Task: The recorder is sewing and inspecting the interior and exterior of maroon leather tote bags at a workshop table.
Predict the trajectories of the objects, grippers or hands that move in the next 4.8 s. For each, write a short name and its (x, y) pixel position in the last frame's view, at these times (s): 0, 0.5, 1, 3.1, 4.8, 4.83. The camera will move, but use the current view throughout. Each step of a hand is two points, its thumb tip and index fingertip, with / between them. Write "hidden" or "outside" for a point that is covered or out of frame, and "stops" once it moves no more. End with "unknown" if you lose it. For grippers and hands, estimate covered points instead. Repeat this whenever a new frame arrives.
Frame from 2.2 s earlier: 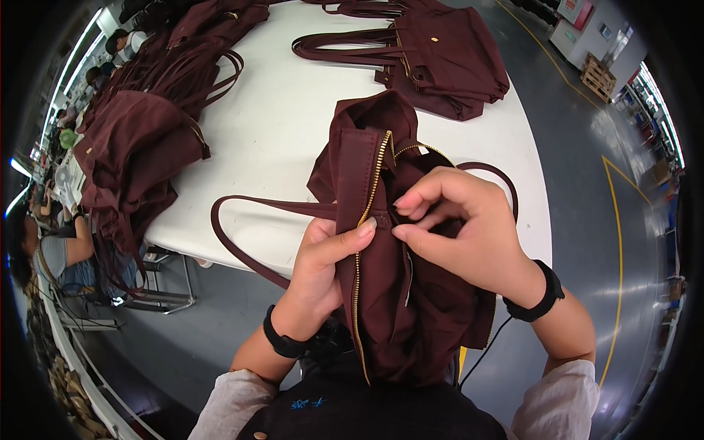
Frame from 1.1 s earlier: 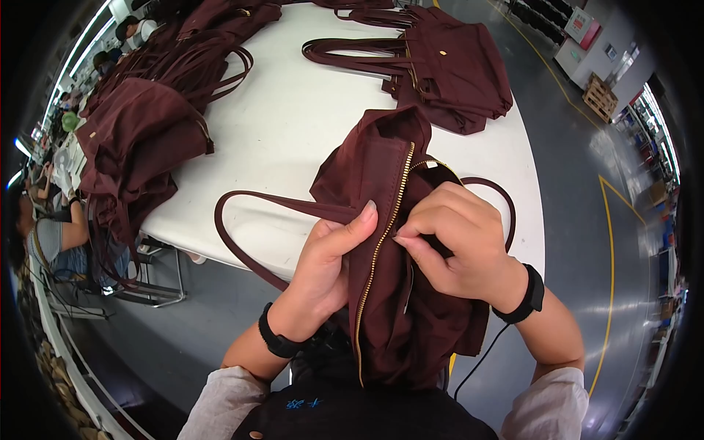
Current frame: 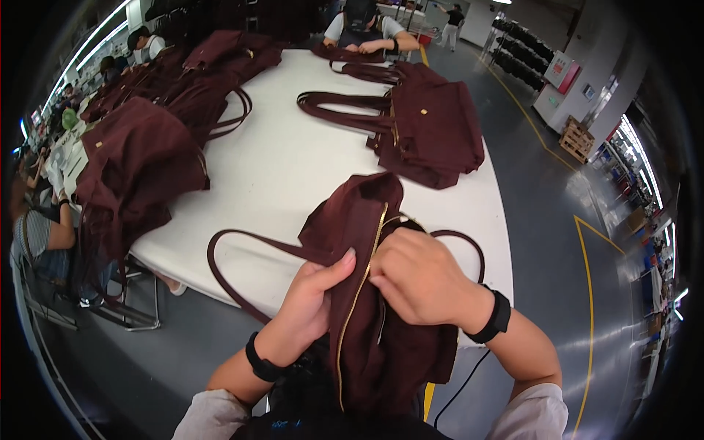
left hand: (348, 251)/(367, 252) (345, 249)/(367, 252) (354, 257)/(362, 250) (332, 243)/(363, 243) stops
right hand: (379, 279)/(381, 270) (380, 277)/(382, 272) (382, 275)/(382, 271) (384, 277)/(386, 272) (387, 293)/(383, 281) (389, 293)/(385, 282)

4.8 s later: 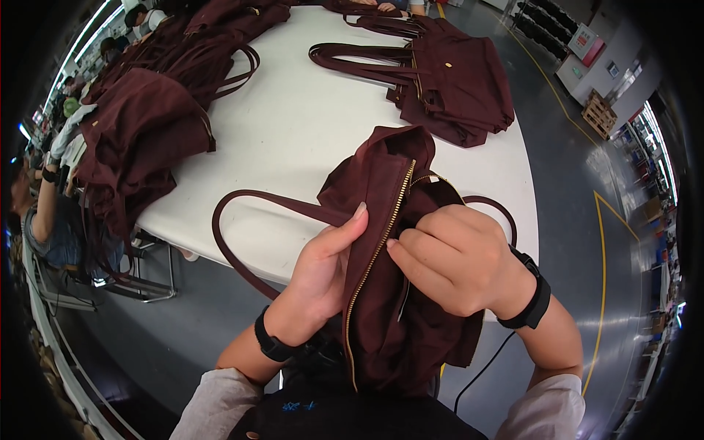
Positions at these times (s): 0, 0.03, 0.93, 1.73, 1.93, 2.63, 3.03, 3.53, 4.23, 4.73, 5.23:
maroon tote bag with gold zipper: (391, 257) (391, 258) (387, 257) (392, 257) (393, 258) (394, 256) (390, 258) (388, 259) (394, 263) (400, 268) (391, 189)
right hand: (418, 265)/(414, 252) (419, 266)/(416, 253) (402, 251)/(405, 242) (410, 247)/(410, 240) (403, 244)/(405, 239) (411, 235)/(405, 223) (395, 254)/(392, 240) (394, 260)/(389, 252) (449, 320)/(474, 268) (499, 240)/(498, 224) (504, 149)/(499, 124)

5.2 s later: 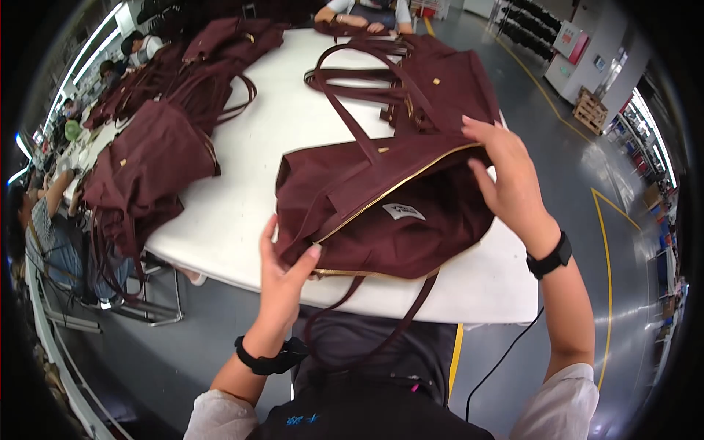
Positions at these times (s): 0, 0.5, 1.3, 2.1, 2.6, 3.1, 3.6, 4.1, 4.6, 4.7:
maroon tote bag with gold zipper: (380, 207) (374, 214) (382, 235) (383, 242) (382, 244) stops
left hand: (314, 247)/(284, 220) (335, 244)/(359, 252) (381, 295)/(378, 269) (391, 304)/(390, 287) (393, 307)/(393, 289) stops
right hand: (481, 159)/(473, 137) (412, 313)/(412, 300) (407, 274)/(415, 240) (412, 280)/(420, 251) (414, 281)/(419, 262) (412, 286)/(419, 260) (415, 287)/(421, 260) (416, 286)/(421, 269) (417, 289)/(421, 264) (417, 290)/(421, 263)

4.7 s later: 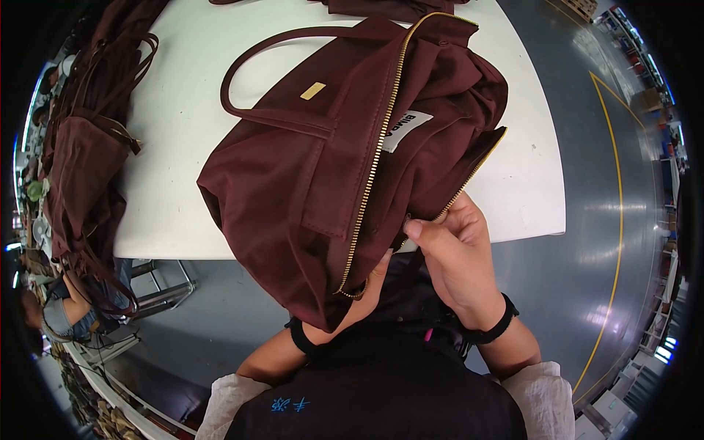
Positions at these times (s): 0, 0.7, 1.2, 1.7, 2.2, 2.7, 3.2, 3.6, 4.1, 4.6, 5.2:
right hand: (412, 226)/(412, 180) (412, 223)/(412, 180) (412, 223)/(415, 181) (419, 212)/(421, 182) (417, 225)/(418, 176) (422, 214)/(420, 180) (441, 234)/(448, 223) (425, 233)/(433, 227) (429, 233)/(443, 220) (427, 233)/(437, 226) (423, 243)/(442, 229)

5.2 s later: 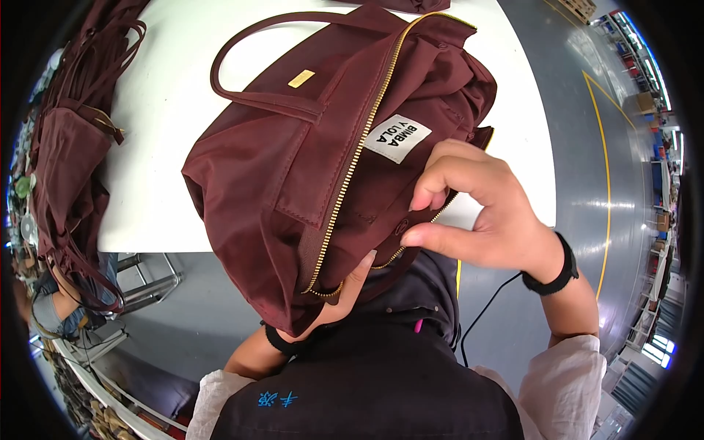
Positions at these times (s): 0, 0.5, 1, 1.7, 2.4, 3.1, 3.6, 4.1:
maroon tote bag with gold zipper: (333, 162) (334, 162) (336, 164) (335, 164) (336, 167) (357, 169) stops
right hand: (413, 235)/(434, 221) (409, 225)/(421, 212) (420, 233)/(429, 223) (414, 232)/(425, 222) (424, 236)/(428, 225) (426, 246)/(419, 223) (425, 246)/(419, 226) (422, 239)/(415, 226)

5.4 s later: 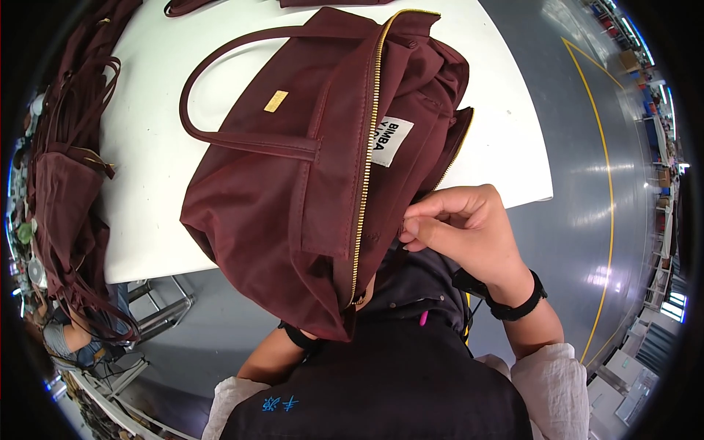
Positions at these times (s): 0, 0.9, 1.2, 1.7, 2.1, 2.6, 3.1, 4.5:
maroon tote bag with gold zipper: (330, 169) (328, 171) (331, 170) (334, 171) (335, 172) (329, 174) (326, 176) (380, 172)
right hand: (411, 226)/(403, 215) (415, 228)/(407, 223) (423, 229)/(411, 229) (429, 233)/(429, 231) (422, 229)/(438, 230) (420, 237)/(415, 224) (444, 286)/(446, 283) (419, 244)/(429, 218)

